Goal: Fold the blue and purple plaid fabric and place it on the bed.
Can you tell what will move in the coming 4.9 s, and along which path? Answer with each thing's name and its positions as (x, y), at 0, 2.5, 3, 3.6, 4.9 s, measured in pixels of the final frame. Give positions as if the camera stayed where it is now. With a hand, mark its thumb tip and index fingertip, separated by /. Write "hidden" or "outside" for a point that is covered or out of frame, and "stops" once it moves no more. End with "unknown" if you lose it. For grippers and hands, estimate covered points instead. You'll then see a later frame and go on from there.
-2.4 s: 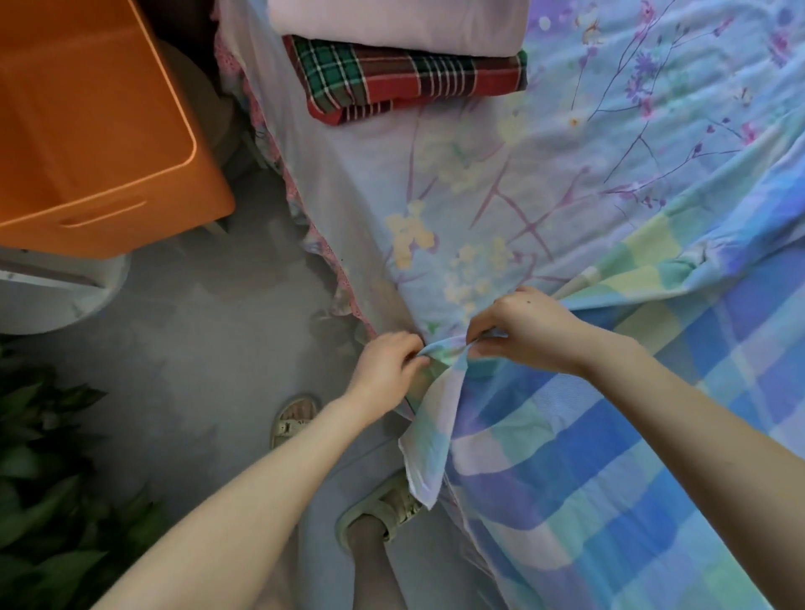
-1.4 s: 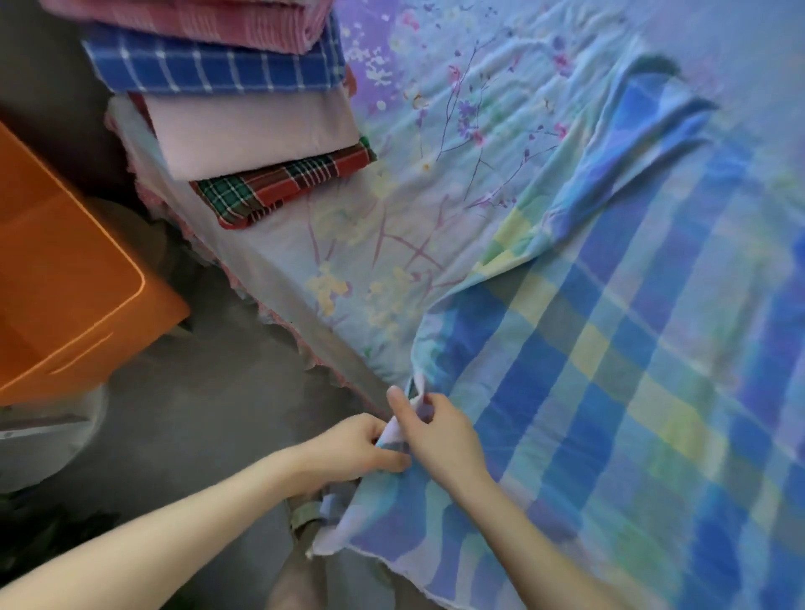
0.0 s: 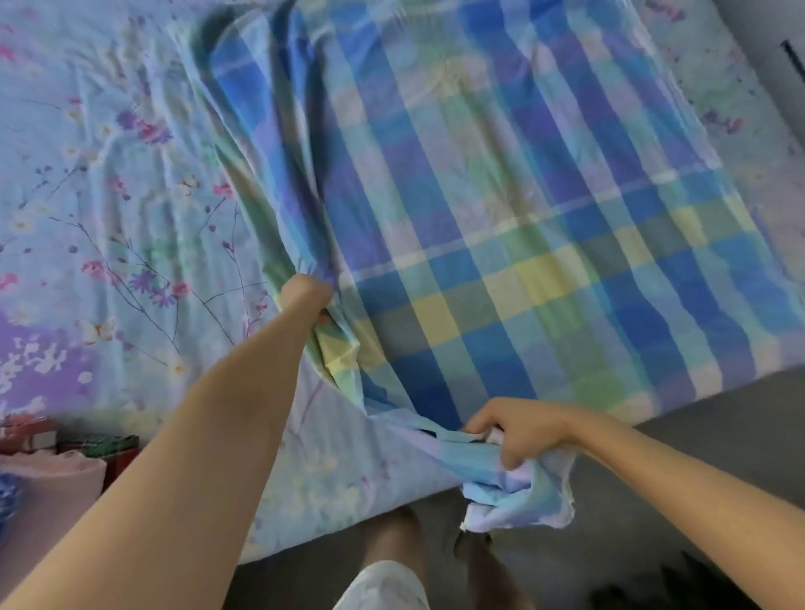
blue and purple plaid fabric: (503, 226) (758, 236) (699, 235) (696, 274) hidden
left hand: (328, 282)/(320, 291) (766, 152)/(766, 152) (640, 323)/(617, 319) (617, 416)/(611, 419) unknown
right hand: (512, 457)/(468, 463) outside (804, 390)/outside (783, 366)/(784, 357) unknown

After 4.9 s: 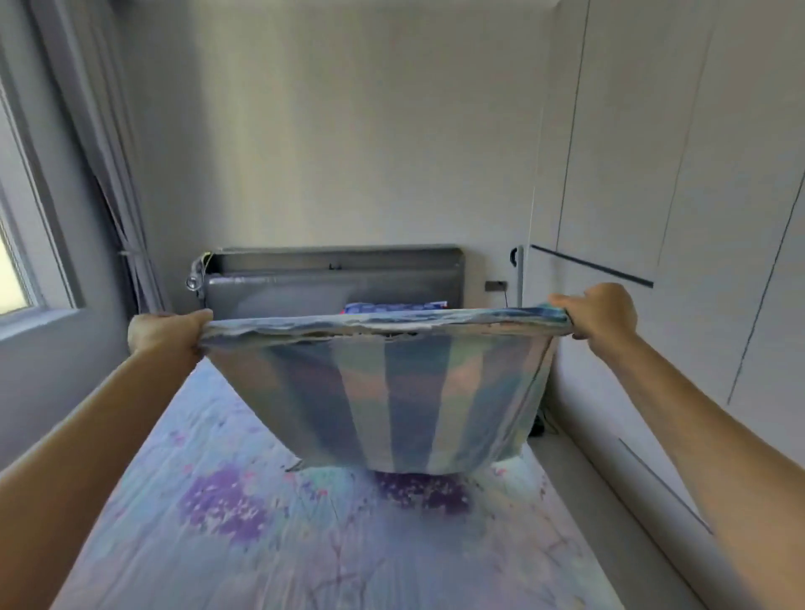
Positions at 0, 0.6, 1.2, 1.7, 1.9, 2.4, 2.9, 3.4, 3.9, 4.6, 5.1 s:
blue and purple plaid fabric: (396, 409) (366, 272) (338, 186) (324, 380) (316, 448) (328, 483) (337, 441) (335, 412) (342, 428) (345, 443) (349, 454)
left hand: (212, 313)/(192, 324) (228, 160)/(221, 164) outside (177, 386)/(178, 379) (152, 471)/(160, 471) (200, 457)/(205, 459) (242, 397)/(247, 394) (269, 373)/(276, 371) (289, 384)/(292, 382) (323, 406)/(316, 410) (318, 403)/(312, 406)
right hand: (544, 299)/(567, 318) (496, 159)/(501, 163) (461, 10)/(466, 26) (457, 361)/(465, 362) (481, 436)/(480, 435) (461, 445)/(456, 445) (422, 383)/(415, 383) (405, 357)/(396, 357) (397, 378)/(393, 379) (378, 399)/(386, 401) (394, 396)/(397, 397)

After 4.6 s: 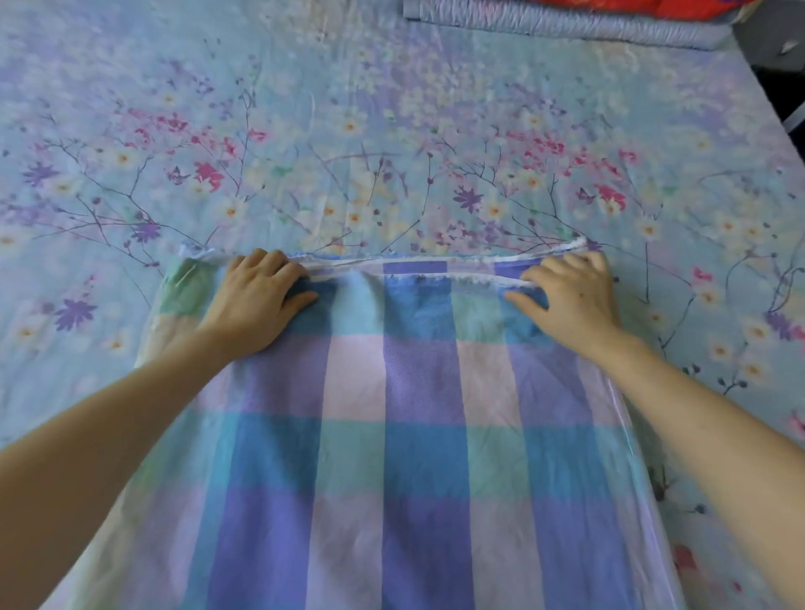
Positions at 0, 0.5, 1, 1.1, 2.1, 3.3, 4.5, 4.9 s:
blue and purple plaid fabric: (390, 453) (399, 447) (395, 489) (394, 510) outside (394, 508) (372, 577) outside
left hand: (314, 290)/(293, 284) (300, 253)/(281, 256) (270, 383)/(270, 345) (234, 398)/(234, 355) outside (163, 371)/(158, 405) outside outside
right hand: (510, 287)/(533, 288) (552, 258)/(555, 256) (493, 365)/(509, 340) (538, 402)/(552, 365) outside (363, 500)/(383, 446) outside outside

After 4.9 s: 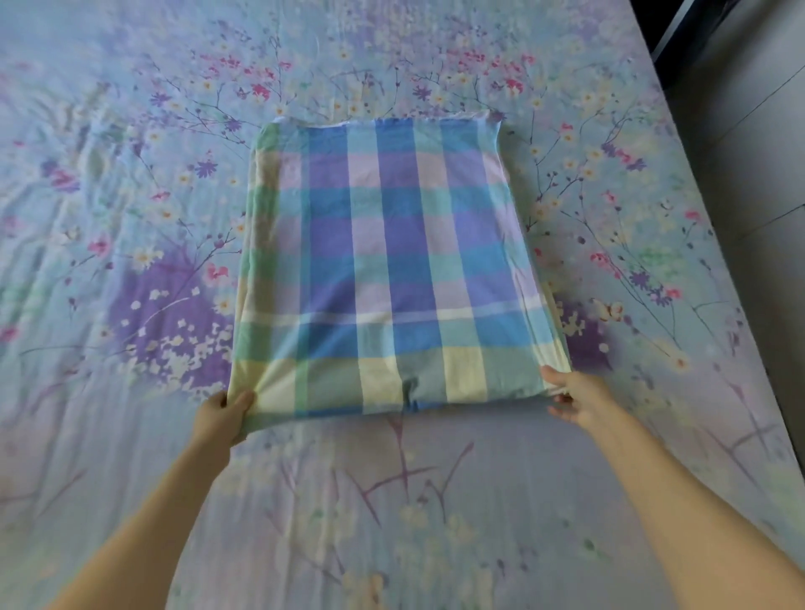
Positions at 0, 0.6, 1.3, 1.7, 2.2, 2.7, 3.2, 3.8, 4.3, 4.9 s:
blue and purple plaid fabric: (390, 270) (374, 491) (386, 348) (385, 352) (388, 357) (291, 342) (268, 355) (256, 361) (259, 364) (223, 464)
left hand: (252, 394)/(251, 399) (119, 589)/(110, 608) (233, 263)/(239, 267) (313, 302)/(300, 282) (342, 377)/(316, 362) (268, 389)/(284, 381) (232, 370)/(215, 381) (198, 414)/(192, 433) (232, 407)/(231, 422) (180, 460)/(156, 479)
right hand: (534, 370)/(546, 380) (643, 570)/(640, 559) (522, 246)/(541, 249) (468, 311)/(478, 291) (496, 377)/(505, 367) (302, 349)/(310, 292) (249, 328)/(264, 323) (235, 260)/(243, 265) (228, 428)/(240, 362) (306, 471)/(244, 443)

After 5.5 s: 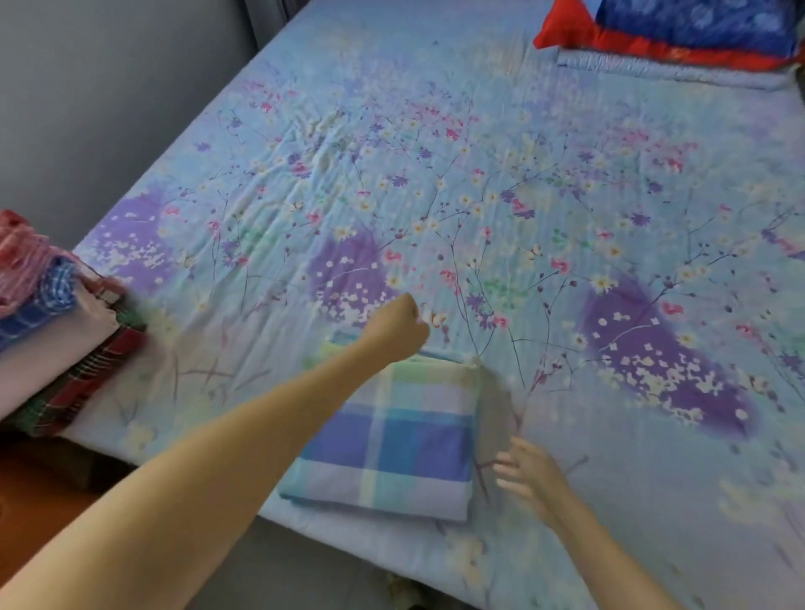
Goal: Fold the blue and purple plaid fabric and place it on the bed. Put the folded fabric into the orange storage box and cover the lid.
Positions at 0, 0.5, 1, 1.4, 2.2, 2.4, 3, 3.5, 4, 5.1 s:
blue and purple plaid fabric: (390, 434) (383, 432) (387, 422) (400, 418) (398, 419) (408, 404) stops
orange storage box: (44, 509) (44, 509) (44, 509) (44, 509) (44, 509) (44, 509) (44, 509) (44, 509) outside (16, 505)
left hand: (417, 324)/(410, 320) (322, 372)/(310, 367) (328, 337)/(332, 339) (341, 318)/(340, 327) (346, 355)/(341, 332) (339, 378)/(329, 355) (207, 443)/(198, 429) outside outside outside
right hand: (510, 457)/(504, 445) (431, 386)/(465, 347) (452, 376)/(464, 370) (462, 355)/(469, 348) (432, 398)/(447, 377) (429, 412)/(447, 388) (343, 406)/(359, 421) (12, 484)/(33, 484) outside/(4, 516) outside

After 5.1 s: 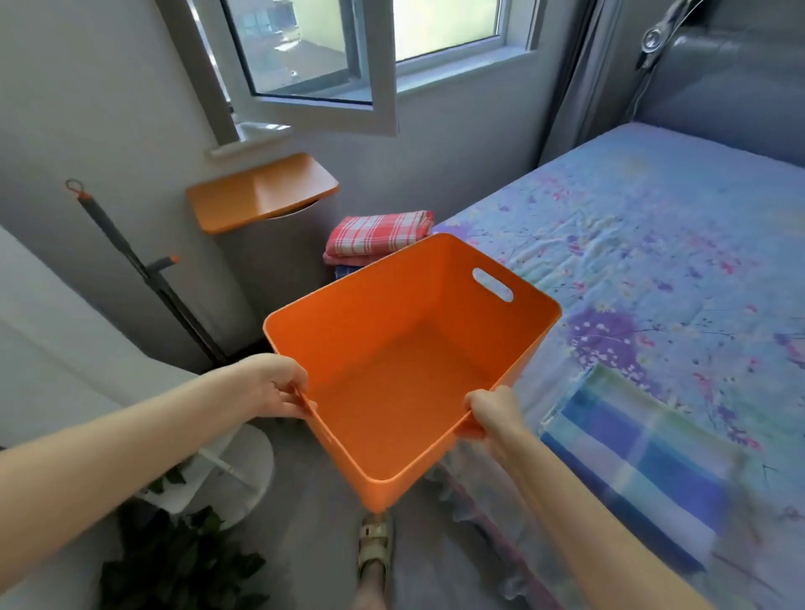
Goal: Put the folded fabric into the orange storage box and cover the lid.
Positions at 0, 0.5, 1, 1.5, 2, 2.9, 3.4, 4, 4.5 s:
blue and purple plaid fabric: (644, 465) (644, 465) (644, 465) (630, 472) (600, 478) (600, 280) (472, 295) (469, 321) (460, 282)
orange storage box: (409, 365) (506, 346) (463, 357) (455, 334) stops
left hand: (303, 396)/(300, 380) (425, 297)/(425, 297) (451, 247)/(456, 253) (620, 348)/(618, 347) (655, 416)/(628, 397) (588, 193)/(561, 204) (449, 260)/(441, 238) (441, 315)/(463, 308) (354, 225)/(338, 225)
right hand: (469, 400)/(469, 399) (544, 362)/(543, 354) (537, 334)/(536, 345) (651, 504)/(641, 515) (639, 490)/(645, 548) (643, 276)/(700, 296) (514, 287)/(554, 282) (486, 322)/(495, 317) (422, 225)/(426, 241)

